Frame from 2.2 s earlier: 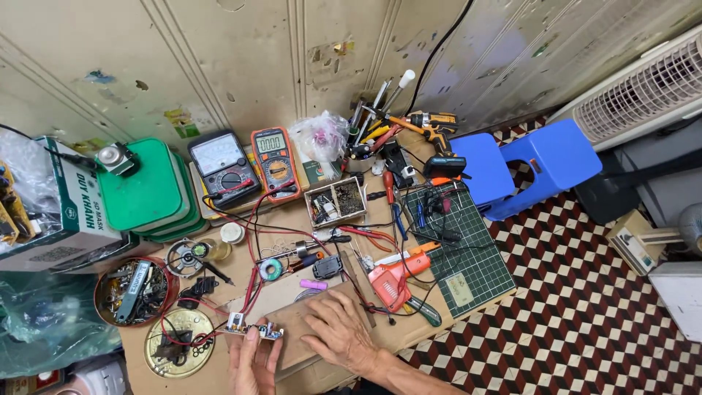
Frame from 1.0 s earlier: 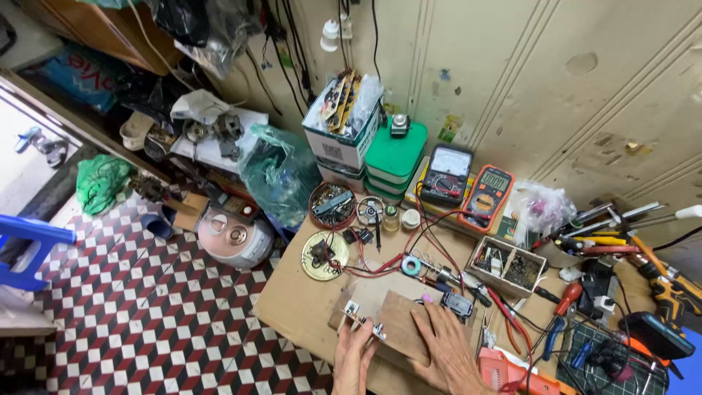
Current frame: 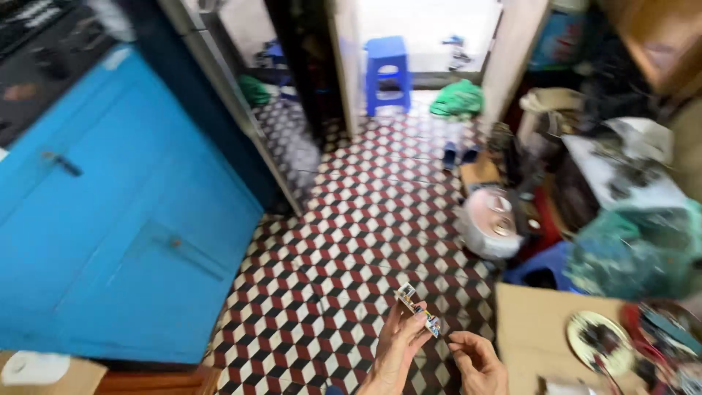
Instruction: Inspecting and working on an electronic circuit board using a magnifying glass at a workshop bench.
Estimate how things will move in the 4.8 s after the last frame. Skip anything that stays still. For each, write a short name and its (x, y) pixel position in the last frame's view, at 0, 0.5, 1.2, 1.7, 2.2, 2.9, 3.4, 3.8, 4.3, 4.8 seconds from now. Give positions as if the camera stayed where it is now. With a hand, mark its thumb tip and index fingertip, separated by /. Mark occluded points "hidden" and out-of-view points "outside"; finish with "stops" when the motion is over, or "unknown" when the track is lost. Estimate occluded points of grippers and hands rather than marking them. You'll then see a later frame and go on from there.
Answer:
small circuit board: (419, 311) (240, 334) (121, 329) (47, 321) (50, 311) (27, 337) (81, 384) outside (143, 350) (112, 351)
black magnifying glass with clip stand: hidden hidden hidden hidden hidden outside outside outside outside (219, 220)
blue fold-down cabinet door: (93, 203) (93, 203) outside outside outside (91, 256) outside outside outside (36, 229)
left hand: (418, 316)/(413, 299) (238, 338)/(238, 332) (116, 335)/(114, 333) (38, 325)/(44, 327) (43, 312)/(38, 318) (23, 333)/(22, 341) (82, 383)/(74, 386) outside (132, 353)/(118, 351) (122, 353)/(93, 353)
right hand: (457, 354)/(453, 336) (263, 280)/(264, 299) outside outside outside (195, 301)/(201, 302) outside outside (93, 188)/(88, 191) (249, 227)/(244, 228)

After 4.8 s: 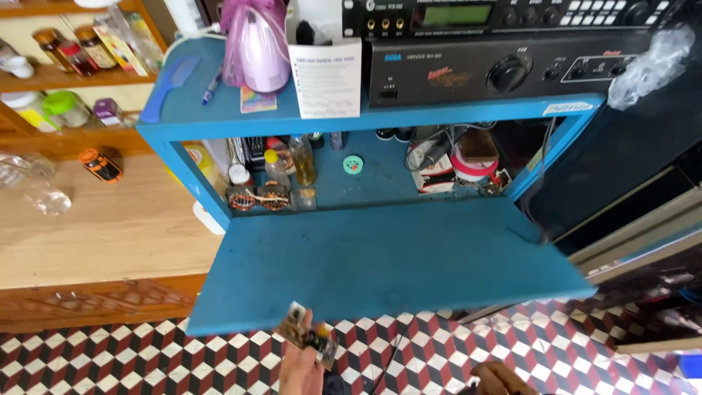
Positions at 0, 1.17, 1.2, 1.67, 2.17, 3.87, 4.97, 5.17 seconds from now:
small circuit board: (307, 335) (302, 210) (296, 211) outside outside hidden hidden hidden
black magnifying glass with clip stand: (483, 386) (312, 156) (308, 158) (253, 230) outside hidden hidden hidden
blue fold-down cabinet door: (378, 261) (351, 180) (355, 184) (262, 219) (262, 219) hidden hidden hidden
left hand: (308, 349)/(301, 317) (310, 222)/(290, 192) (304, 223)/(285, 197) outside outside unknown
right hand: (479, 380)/(472, 369) (374, 186)/(374, 169) (372, 186)/(371, 169) (305, 222)/(318, 214) outside unknown

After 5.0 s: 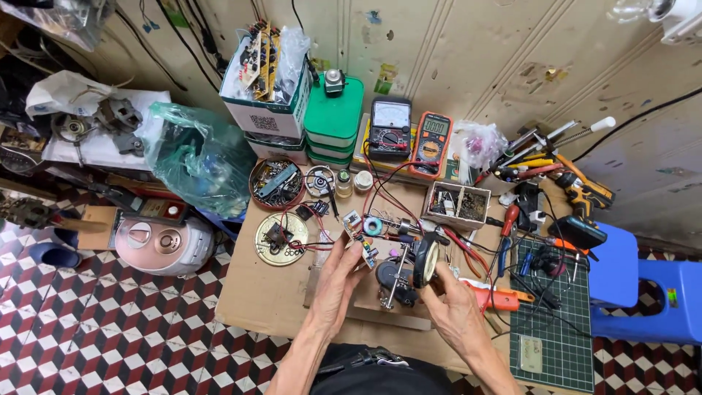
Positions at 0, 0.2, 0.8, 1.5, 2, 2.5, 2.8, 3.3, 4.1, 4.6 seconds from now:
small circuit board: (360, 239) (360, 232) (364, 226) (362, 236) (342, 227) (374, 229) (383, 233) (380, 243) (373, 237) (384, 248)
black magnifying glass with clip stand: (415, 270) (419, 271) (410, 264) (412, 256) (416, 275) (423, 248) (424, 242) (420, 239) (413, 241) (423, 238)
left hand: (354, 245)/(359, 226) (351, 237)/(361, 221) (361, 234)/(362, 212) (350, 244)/(364, 219) (326, 223)/(341, 208) (347, 228)/(368, 231) (359, 231)/(376, 233) (359, 239)/(384, 250) (342, 227)/(374, 241) (352, 244)/(387, 247)
right hand: (422, 284)/(421, 273) (433, 284)/(416, 282) (423, 280)/(415, 275) (426, 268)/(411, 273) (430, 289)/(417, 281) (434, 260)/(418, 252) (437, 255)/(421, 245) (430, 252)/(417, 243) (419, 254)/(410, 248) (433, 251)/(417, 246)

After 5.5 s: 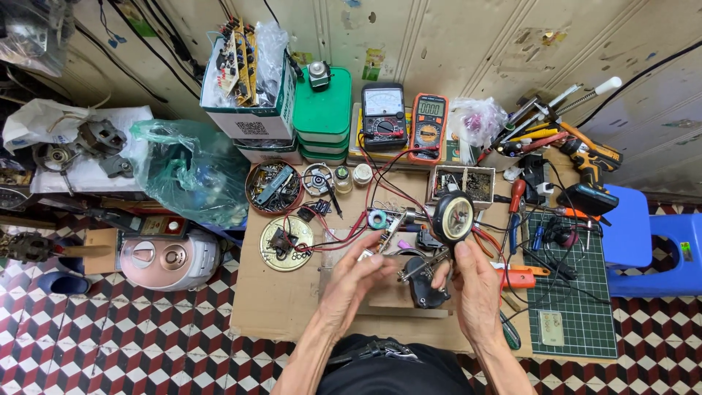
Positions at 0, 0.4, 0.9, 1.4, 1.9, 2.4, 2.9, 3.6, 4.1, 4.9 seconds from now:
black magnifying glass with clip stand: (448, 234) (458, 254) (455, 268) (454, 269) (442, 258) (412, 262) stops
left hand: (372, 254)/(384, 236) (389, 268)/(356, 211) (390, 270)/(357, 211) (393, 271)/(362, 213) (388, 263)/(370, 218) (400, 263)/(384, 214) (403, 260)/(387, 216) (403, 258)/(391, 219) (406, 262)/(394, 220) (406, 264)/(393, 218)
right hand: (463, 245)/(440, 241) (478, 267)/(450, 255) (470, 281)/(444, 272) (469, 282)/(445, 272) (452, 281)/(436, 281) (421, 289)/(410, 281) (425, 286)/(415, 287) (426, 285)/(416, 285) (426, 286)/(416, 285) (421, 286)/(412, 279)

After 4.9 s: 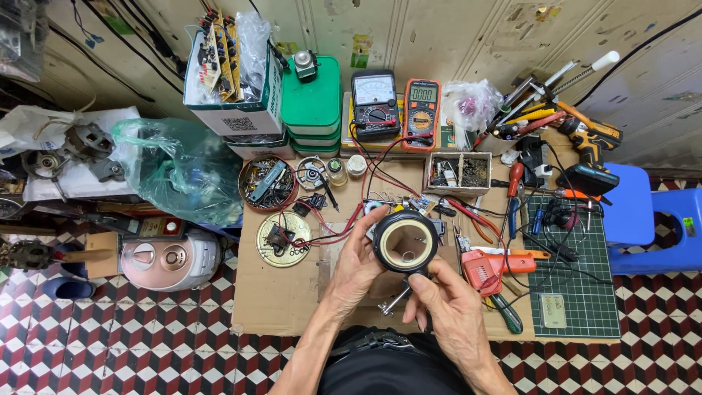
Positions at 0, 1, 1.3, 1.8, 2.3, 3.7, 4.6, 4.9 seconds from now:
small circuit board: (384, 221) (384, 222) (392, 223) (405, 229) (406, 232) (380, 251) hidden hidden
black magnifying glass with clip stand: (406, 251) (406, 250) (449, 232) (461, 225) (463, 226) (408, 247) (401, 250) (402, 250)
left hand: (399, 256)/(385, 209) (398, 263)/(374, 208) (400, 261)/(378, 214) (409, 273)/(404, 240) (409, 275)/(405, 236) (401, 259)/(393, 234) stops
right hand: (416, 278)/(406, 270) (418, 273)/(409, 276) (460, 251)/(437, 248) (477, 239)/(449, 241) (480, 243)/(452, 246) (423, 270)/(411, 276) (414, 275)/(402, 271) (414, 275)/(402, 269)

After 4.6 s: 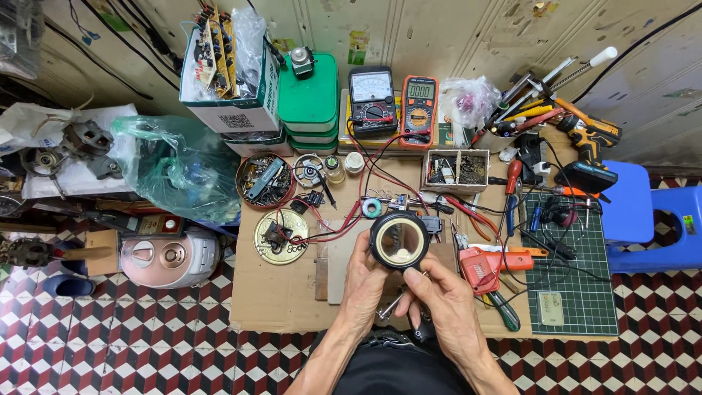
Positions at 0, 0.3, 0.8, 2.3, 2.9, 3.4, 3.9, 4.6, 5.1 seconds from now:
small circuit board: hidden hidden (390, 232) (400, 227) (388, 217) (393, 211) stops
black magnifying glass with clip stand: (399, 248) (400, 248) (421, 244) (451, 238) (411, 254) (405, 257) (409, 258) stops
left hand: (399, 255)/(388, 234) (399, 255)/(390, 234) (406, 259)/(389, 228) (401, 264)/(383, 207) (405, 268)/(372, 197) (417, 269)/(381, 196) (423, 268)/(383, 197) stops
right hand: (412, 273)/(400, 269) (412, 274)/(400, 267) (435, 266)/(418, 270) (467, 256)/(437, 245) (426, 280)/(410, 278) (421, 282)/(407, 273) stops

